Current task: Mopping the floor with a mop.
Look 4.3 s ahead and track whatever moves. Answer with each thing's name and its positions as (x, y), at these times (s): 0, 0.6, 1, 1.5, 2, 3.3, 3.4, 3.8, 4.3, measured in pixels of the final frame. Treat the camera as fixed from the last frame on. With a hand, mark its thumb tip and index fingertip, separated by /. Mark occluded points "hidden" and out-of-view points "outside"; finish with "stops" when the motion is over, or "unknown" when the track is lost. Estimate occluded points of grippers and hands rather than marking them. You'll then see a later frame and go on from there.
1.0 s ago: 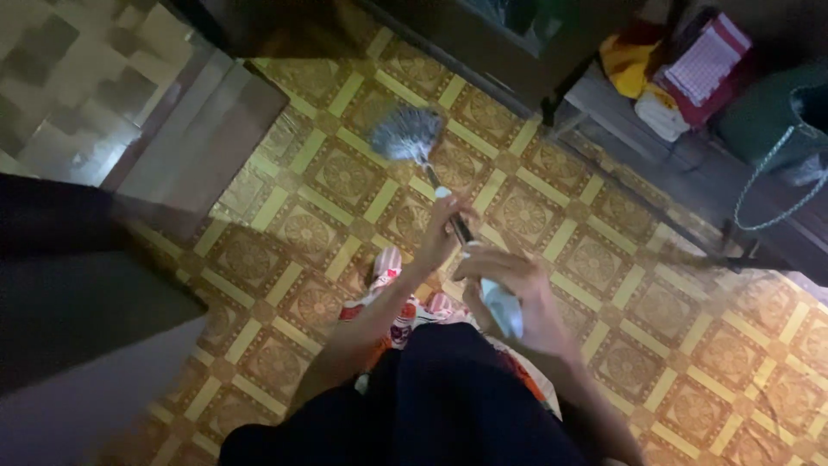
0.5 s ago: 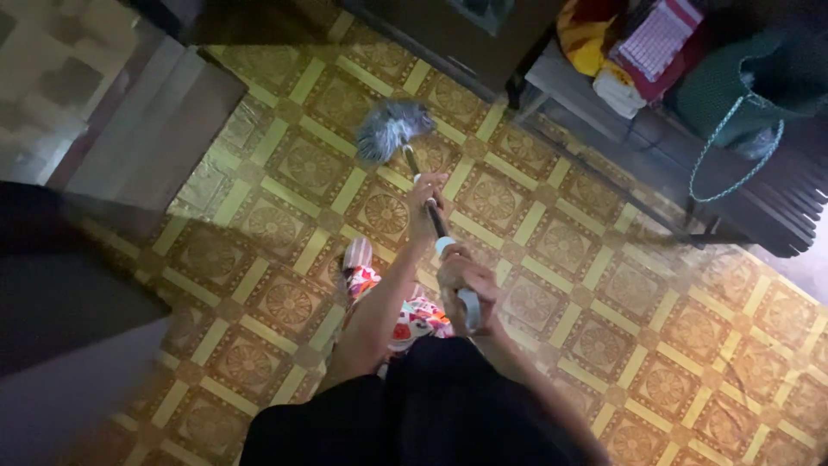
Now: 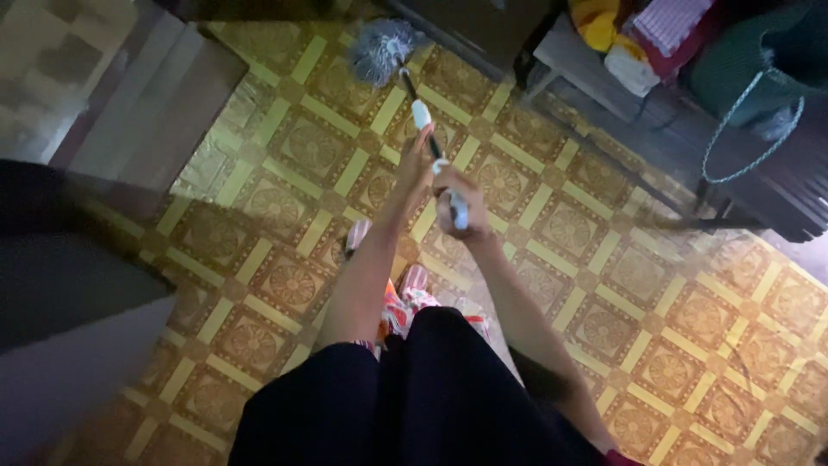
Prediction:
string mop with metal handle: (427, 132) (457, 221) (474, 184) (456, 212) (295, 320) (152, 175) (147, 185) (91, 299) (90, 368)
left hand: (431, 149)/(433, 134) (459, 198)/(471, 196) (478, 166)/(478, 171) (467, 178)/(459, 182) (327, 281)/(321, 278) (221, 163)/(209, 163) (219, 170)/(207, 170) (161, 255)/(157, 255) (163, 319)/(132, 309)
right hand: (443, 199)/(440, 200) (469, 293)/(472, 301) (495, 249)/(495, 260) (480, 282)/(479, 292) (295, 415)/(307, 420) (96, 235)/(99, 239) (93, 254)/(100, 253) (21, 416)/(24, 414) outside

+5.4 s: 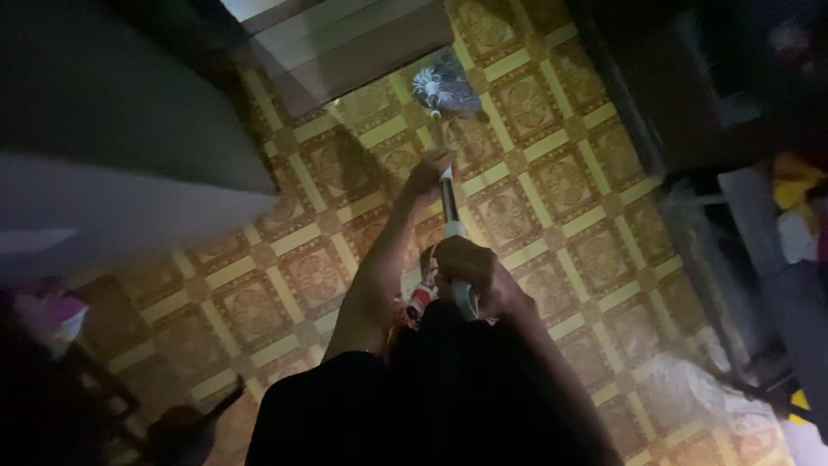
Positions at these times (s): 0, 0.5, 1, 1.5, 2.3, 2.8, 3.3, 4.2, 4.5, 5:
string mop with metal handle: (446, 188) (352, 270) (403, 291) (565, 306) (465, 294) (471, 323) (630, 394) (547, 384) (536, 378) (652, 448)
left hand: (453, 176)/(451, 170) (366, 240)/(361, 230) (412, 251)/(401, 223) (559, 272)/(558, 267) (453, 270)/(457, 255) (464, 289)/(464, 281) (614, 352)/(609, 349) (529, 349)/(535, 346) (518, 337)/(520, 335) (618, 400)/(623, 394)
right hand: (443, 290)/(448, 278) (363, 383)/(362, 372) (423, 411)/(422, 404) (567, 404)/(570, 398) (508, 344)/(517, 355) (536, 405)/(534, 410) outside outside outside outside

